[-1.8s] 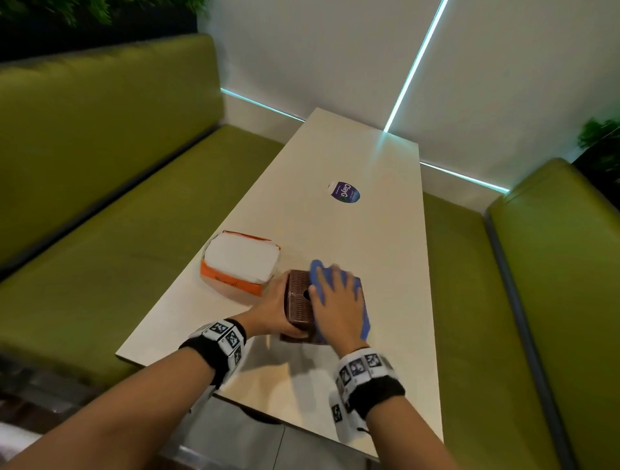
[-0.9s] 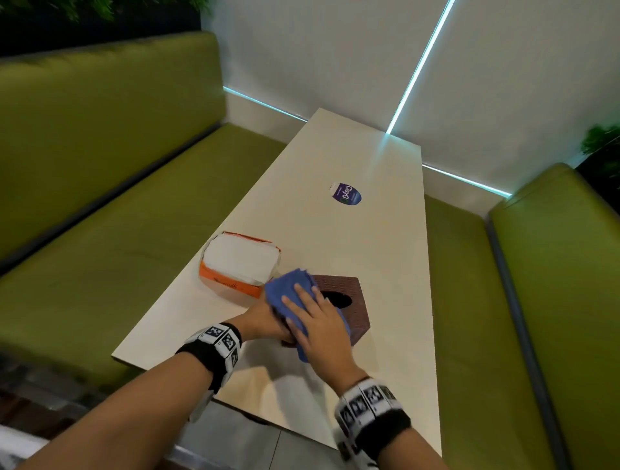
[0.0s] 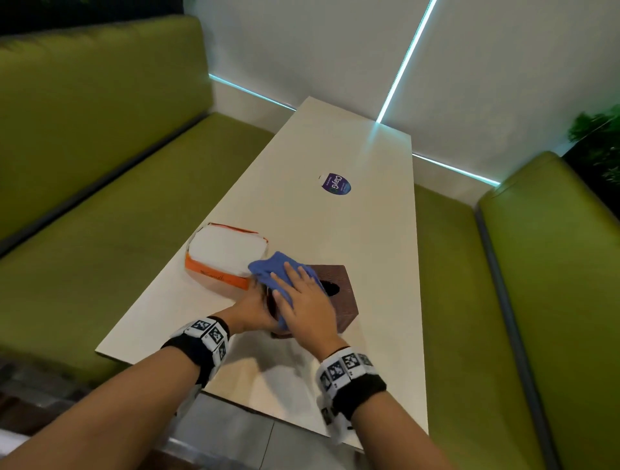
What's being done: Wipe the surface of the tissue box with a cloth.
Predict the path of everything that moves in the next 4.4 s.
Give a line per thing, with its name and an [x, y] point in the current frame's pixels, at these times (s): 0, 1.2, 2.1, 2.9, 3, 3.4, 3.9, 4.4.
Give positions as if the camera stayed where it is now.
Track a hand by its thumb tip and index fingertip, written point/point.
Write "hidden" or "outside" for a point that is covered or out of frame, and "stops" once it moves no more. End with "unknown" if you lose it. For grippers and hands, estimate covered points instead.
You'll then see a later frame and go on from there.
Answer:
brown woven tissue box: [326, 296] [302, 299] [332, 295] [340, 293] [334, 293] [344, 292] [315, 288] [322, 281]
blue cloth: [281, 276] [314, 271] [296, 279] [310, 278] [286, 274] [306, 273] [379, 307] [373, 315]
left hand: [295, 307]/[278, 279] [294, 330]/[274, 268] [299, 309]/[274, 268] [294, 320]/[285, 275] [295, 319]/[287, 282] [297, 312]/[287, 274] [299, 310]/[279, 263] [309, 318]/[294, 243]
right hand: [277, 291]/[274, 270] [307, 271]/[310, 251] [273, 282]/[276, 259] [287, 279]/[294, 258] [274, 293]/[271, 271] [288, 283]/[292, 266] [445, 287]/[434, 314] [378, 270]/[361, 275]

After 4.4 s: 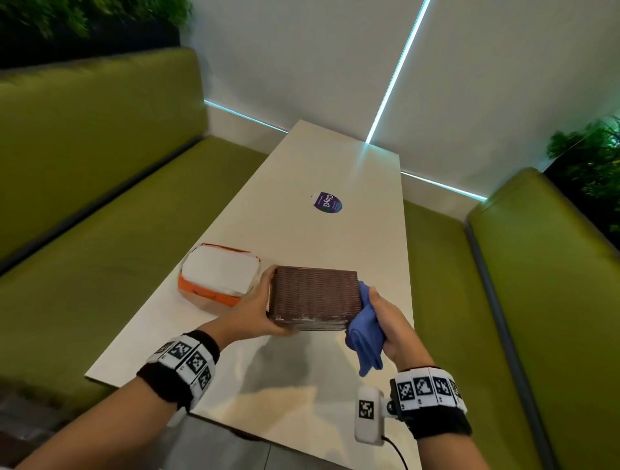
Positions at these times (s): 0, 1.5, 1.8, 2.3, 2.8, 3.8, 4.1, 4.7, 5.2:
brown woven tissue box: [314, 298] [308, 316] [300, 321] [289, 321] [339, 318] [309, 300] [326, 312] [316, 318] [346, 304]
blue cloth: [364, 331] [339, 284] [322, 286] [322, 293] [287, 292] [359, 361] [341, 376] [388, 303] [301, 285]
dark brown tissue box base panel: hidden [311, 341] [306, 348] hidden hidden [313, 310] [328, 324] [315, 343] [300, 353]
left hand: [301, 336]/[286, 262] [301, 339]/[284, 288] [297, 352]/[280, 294] [300, 352]/[284, 294] [299, 351]/[286, 296] [291, 334]/[278, 285] [298, 344]/[292, 294] [313, 337]/[298, 281] [312, 335]/[305, 282]
right hand: [368, 286]/[352, 291] [354, 258]/[349, 260] [314, 294]/[321, 277] [301, 295]/[302, 286] [281, 307]/[280, 289] [372, 318]/[350, 321] [340, 343]/[329, 320] [378, 293]/[397, 263] [290, 297]/[295, 279]

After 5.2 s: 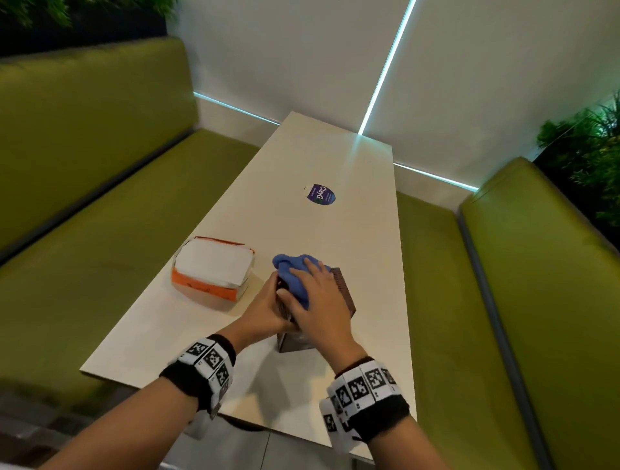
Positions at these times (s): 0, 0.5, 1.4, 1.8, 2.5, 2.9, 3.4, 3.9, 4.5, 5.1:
brown woven tissue box: [340, 293] [308, 309] [310, 306] [299, 282] [308, 289] [353, 283] [347, 288] [289, 280] [314, 302] [302, 294]
blue cloth: [295, 275] [330, 270] [342, 277] [346, 349] [379, 315] [316, 269] [290, 272] [381, 307] [367, 355] [328, 275]
dark brown tissue box base panel: [295, 342] [308, 334] [309, 331] [302, 288] [309, 309] [300, 326] [290, 330] [294, 290] [310, 325] [302, 330]
left hand: [307, 324]/[299, 272] [308, 328]/[297, 273] [315, 325]/[299, 273] [276, 283]/[268, 259] [291, 299]/[280, 248] [319, 311]/[302, 259] [313, 307]/[300, 262] [264, 286]/[253, 250] [288, 315]/[279, 248] [328, 311]/[313, 253]
right hand: [284, 287]/[289, 270] [326, 279]/[329, 270] [341, 281]/[344, 288] [352, 305]/[336, 313] [361, 290]/[375, 265] [305, 263]/[302, 246] [280, 271]/[277, 250] [386, 276]/[380, 270] [333, 323]/[335, 286] [329, 244]/[328, 243]

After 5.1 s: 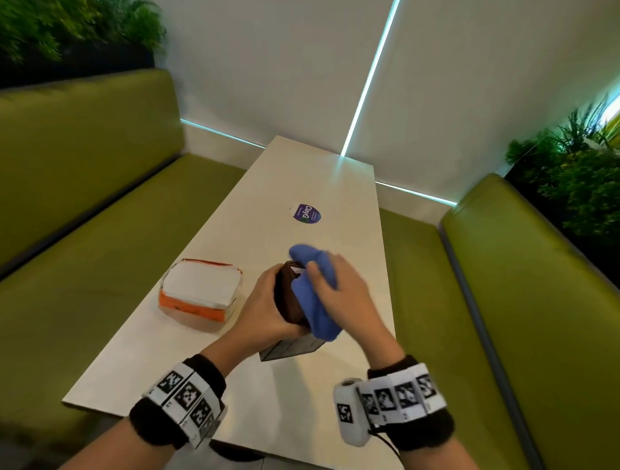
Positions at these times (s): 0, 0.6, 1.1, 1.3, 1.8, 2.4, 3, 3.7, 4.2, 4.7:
brown woven tissue box: [289, 310] [287, 347] [285, 343] [286, 319] [270, 297] [293, 306] [289, 307] [298, 311] [292, 334] [297, 334]
blue cloth: [313, 291] [295, 280] [299, 286] [339, 297] [308, 369] [358, 328] [316, 287] hidden hidden [372, 315]
dark brown tissue box base panel: [290, 346] [288, 352] [285, 351] [286, 337] [265, 303] [290, 331] [293, 333] [298, 321] [292, 334] [297, 333]
left hand: [314, 326]/[298, 270] [310, 320]/[299, 279] [302, 326]/[287, 273] [282, 319]/[266, 275] [242, 298]/[250, 282] [264, 318]/[262, 264] [290, 323]/[266, 266] [271, 300]/[264, 271] [270, 304]/[271, 301] [271, 305]/[274, 309]
right hand: [312, 261]/[312, 260] [283, 278]/[283, 263] [292, 275]/[284, 268] [331, 273]/[324, 277] [304, 337]/[302, 309] [336, 325]/[350, 271] [316, 267]/[313, 264] unknown

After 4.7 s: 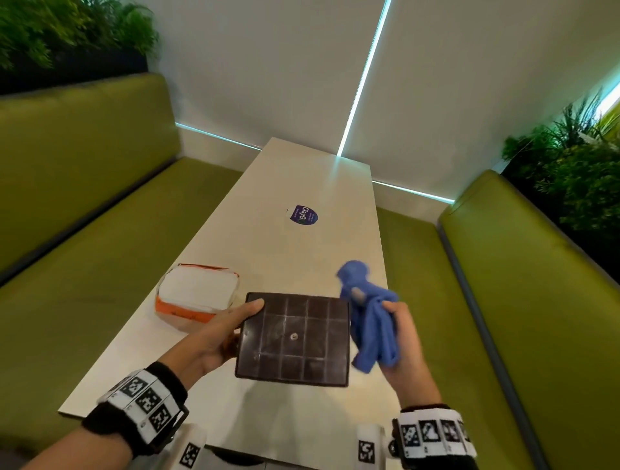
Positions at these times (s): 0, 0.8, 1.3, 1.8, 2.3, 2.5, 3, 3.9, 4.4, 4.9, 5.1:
brown woven tissue box: [294, 338] [300, 332] [291, 338] [285, 334] [284, 329] [305, 326] [289, 326] [285, 327] [288, 325] [285, 326] [291, 326]
blue cloth: [369, 317] [341, 382] [342, 338] [318, 323] [310, 309] [269, 316] [313, 320] [294, 303] [305, 320] [301, 298] [318, 297]
dark brown tissue box base panel: [294, 337] [302, 323] [293, 328] [289, 325] [289, 320] [306, 321] [288, 317] [281, 317] [285, 316] [285, 316] [294, 316]
left hand: [266, 310]/[270, 313] [278, 374]/[274, 291] [267, 375]/[256, 294] [268, 364]/[270, 298] [271, 362]/[267, 299] [272, 358]/[267, 303] [270, 361]/[262, 297] [267, 359]/[260, 297] [272, 357]/[257, 296] [268, 361]/[260, 297] [270, 360]/[264, 296]
right hand: [378, 295]/[361, 291] [345, 334]/[339, 321] [336, 317]/[344, 298] [314, 338]/[315, 315] [300, 325]/[305, 310] [256, 336]/[261, 314] [308, 340]/[308, 318] [291, 311]/[290, 298] [302, 342]/[300, 317] [301, 306]/[296, 289] [310, 315]/[314, 298]

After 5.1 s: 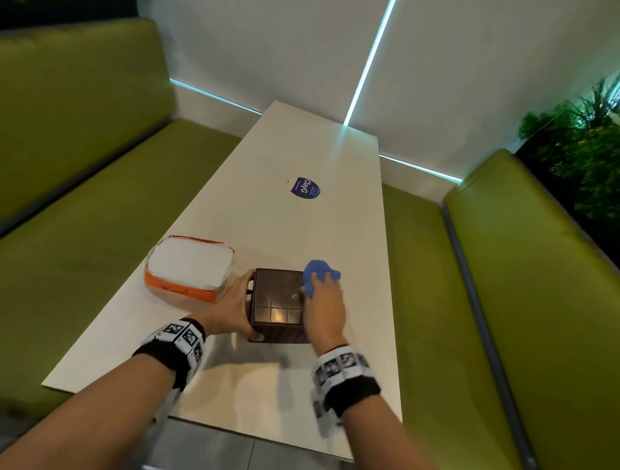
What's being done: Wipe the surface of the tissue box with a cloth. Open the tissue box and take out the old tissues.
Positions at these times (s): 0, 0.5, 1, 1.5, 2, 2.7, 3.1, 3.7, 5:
brown woven tissue box: [288, 305] [292, 302] [287, 297] [286, 295] [285, 296] [286, 298] [287, 292] [272, 298] [272, 298]
blue cloth: [319, 277] [358, 315] [360, 314] [354, 337] stops
dark brown tissue box base panel: [292, 296] [292, 292] [288, 288] [289, 287] [290, 288] [291, 290] [293, 283] [285, 279] [256, 389]
left hand: [265, 340]/[261, 273] [258, 336]/[259, 268] [253, 327]/[255, 263] [255, 324]/[262, 272] [262, 326]/[267, 260] [257, 327]/[266, 265] [258, 320]/[262, 258] [251, 282]/[239, 243] [175, 250]/[196, 246]
right hand: [309, 295]/[313, 278] [357, 289]/[347, 295] [340, 323]/[351, 312] [315, 310]/[340, 259] [310, 330]/[302, 258] [310, 328]/[301, 262] [311, 317]/[304, 254] [317, 294]/[296, 280] [218, 283]/[202, 271]

